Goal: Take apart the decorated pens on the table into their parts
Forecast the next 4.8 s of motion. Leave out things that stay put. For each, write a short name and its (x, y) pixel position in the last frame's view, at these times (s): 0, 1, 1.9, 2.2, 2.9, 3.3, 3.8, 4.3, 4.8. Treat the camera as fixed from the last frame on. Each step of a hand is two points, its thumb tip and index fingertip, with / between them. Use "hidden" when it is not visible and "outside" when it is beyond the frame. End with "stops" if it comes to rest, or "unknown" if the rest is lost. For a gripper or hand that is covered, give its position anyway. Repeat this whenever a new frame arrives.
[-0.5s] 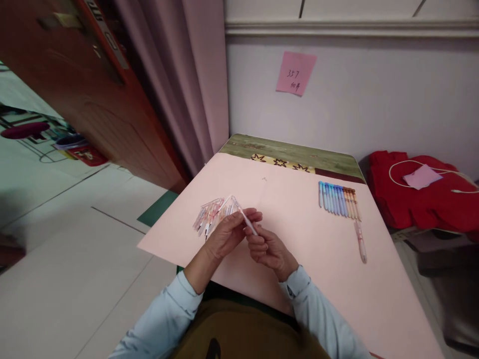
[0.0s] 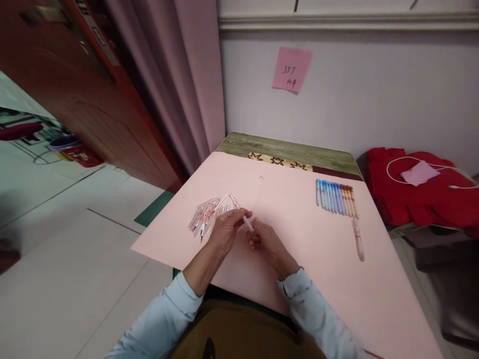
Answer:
pink decorated pen: (245, 219) (239, 214) (211, 195) (196, 191) hidden hidden hidden hidden hidden
pink decorated pen: (358, 239) (358, 239) (358, 239) (358, 239) (358, 239) (363, 240) (370, 240) (247, 251) (243, 241)
white pen refill: hidden hidden (235, 217) (222, 216) (222, 216) (222, 216) hidden hidden hidden
left hand: (246, 211)/(247, 214) (242, 207)/(241, 211) (220, 196)/(219, 199) (205, 193)/(204, 196) (215, 217)/(207, 223) (216, 217)/(206, 223) (213, 216)/(207, 221) (248, 231)/(254, 233) (248, 233)/(247, 235)
right hand: (252, 219)/(247, 231) (246, 226)/(247, 228) (249, 225)/(244, 231) (248, 227)/(247, 216) (255, 224)/(254, 218) (353, 227)/(352, 230) (364, 246)/(364, 254) (252, 247)/(245, 257) (248, 254)/(247, 260)

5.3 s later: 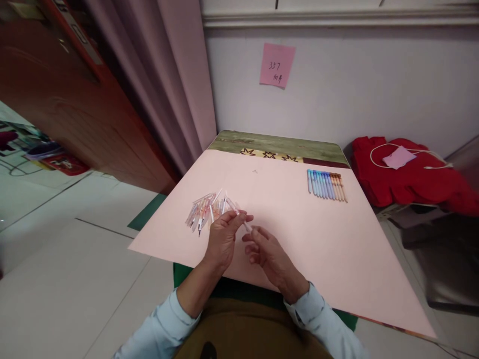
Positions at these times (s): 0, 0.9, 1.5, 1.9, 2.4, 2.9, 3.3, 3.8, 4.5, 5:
pink decorated pen: (240, 216) (240, 216) (203, 191) (212, 186) (194, 179) hidden hidden hidden hidden hidden
left hand: (245, 215)/(243, 215) (242, 211)/(240, 214) (214, 192)/(210, 194) (219, 193)/(215, 195) (202, 190)/(199, 192) (207, 225)/(201, 231) (203, 225)/(198, 232) (178, 220)/(171, 214) stops
right hand: (253, 229)/(247, 234) (256, 224)/(246, 240) (251, 232)/(246, 242) (241, 211)/(241, 205) (247, 211)/(246, 209) (241, 212)/(241, 212) (258, 179)/(256, 181) (253, 175)/(249, 174) (259, 179)/(255, 180) (259, 179)/(255, 181)

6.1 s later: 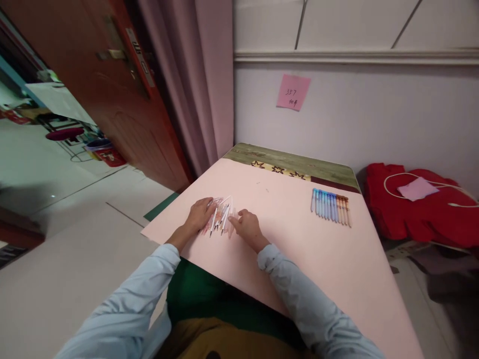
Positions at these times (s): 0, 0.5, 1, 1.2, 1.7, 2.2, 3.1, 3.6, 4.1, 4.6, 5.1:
light blue pen: (313, 200) (313, 200) (313, 200) (313, 194) (294, 187) (273, 199) (284, 198) (284, 197) (279, 197) (274, 193) (276, 188)
left hand: (215, 204)/(214, 200) (243, 189)/(243, 184) (269, 186)/(266, 179) (269, 189)/(265, 181) (274, 188)/(272, 186) (267, 184)/(268, 188) (266, 192)/(266, 193) (259, 187)/(260, 187) (271, 183)/(271, 188) (274, 182)/(276, 184) (277, 183)/(278, 184)
right hand: (232, 217)/(239, 215) (293, 205)/(289, 208) (311, 202)/(315, 203) (311, 203)/(315, 205) (304, 200)/(303, 202) (280, 205)/(282, 204) (289, 200)/(289, 202) (290, 199)/(290, 199) (288, 199)/(286, 198) (285, 195)/(281, 201) (284, 193)/(275, 199)

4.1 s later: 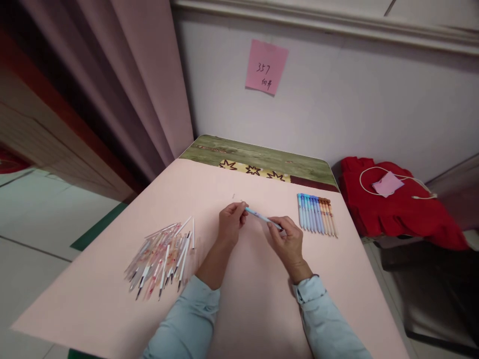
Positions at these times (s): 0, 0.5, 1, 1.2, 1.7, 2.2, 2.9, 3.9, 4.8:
light blue pen: (259, 216) (253, 212) stops
left hand: (248, 202)/(248, 207) (252, 204)/(255, 204) (256, 206)/(257, 203) (257, 207)/(260, 204) (258, 205)/(255, 206) (258, 207)/(266, 205) (255, 208)/(258, 209) (256, 211)/(259, 212) (254, 208)/(256, 208)
right hand: (271, 223)/(269, 221) (269, 220)/(262, 226) (267, 220)/(255, 227) (268, 220)/(257, 231) (261, 221)/(258, 219) (265, 219)/(261, 233) (261, 224)/(260, 229) (263, 219)/(259, 235) (262, 223)/(262, 226)

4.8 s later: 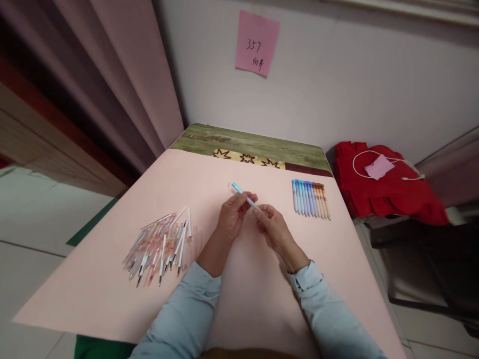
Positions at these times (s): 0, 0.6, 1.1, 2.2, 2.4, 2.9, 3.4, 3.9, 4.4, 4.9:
light blue pen: (245, 197) (240, 195) (234, 193) (217, 189) (221, 188) (230, 196) (224, 192) (218, 188) (212, 184) (199, 186)
white pen refill: hidden hidden hidden (252, 201) (252, 201) (253, 200) (241, 194) (237, 201) (257, 202) (257, 202)
left hand: (248, 195)/(249, 195) (244, 193)/(244, 195) (238, 190)/(238, 192) (223, 189)/(227, 188) (227, 192)/(227, 196) (230, 199)/(224, 199) (244, 191)/(246, 194) (231, 189)/(231, 198) (227, 196)/(224, 188) (219, 198)/(214, 188)
right hand: (256, 209)/(256, 213) (255, 211)/(258, 212) (261, 208)/(262, 210) (263, 208)/(263, 210) (263, 208)/(263, 210) (264, 207)/(263, 209) (260, 208)/(259, 208) (269, 206)/(267, 204) (268, 207)/(268, 204) (267, 211)/(265, 208)

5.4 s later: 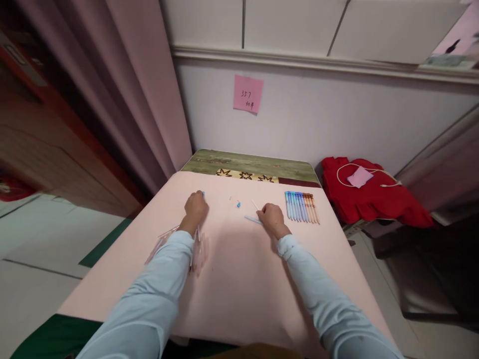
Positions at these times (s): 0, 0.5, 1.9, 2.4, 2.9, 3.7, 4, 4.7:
light blue pen: (202, 194) (204, 204) hidden hidden hidden hidden hidden hidden
white pen refill: (254, 206) (246, 221) hidden hidden hidden hidden hidden hidden
left hand: (203, 202)/(203, 197) (201, 212)/(202, 206) (214, 216)/(221, 216) (206, 218)/(213, 219) (217, 211)/(218, 213) (217, 202)/(221, 204) (218, 218)/(218, 214) (234, 217)/(235, 216)
right hand: (261, 212)/(263, 214) (260, 228)/(259, 224) (230, 214)/(229, 213) (215, 228)/(214, 225) (255, 218)/(253, 222) (256, 220)/(254, 222) (261, 217)/(258, 220) (289, 212)/(290, 214)

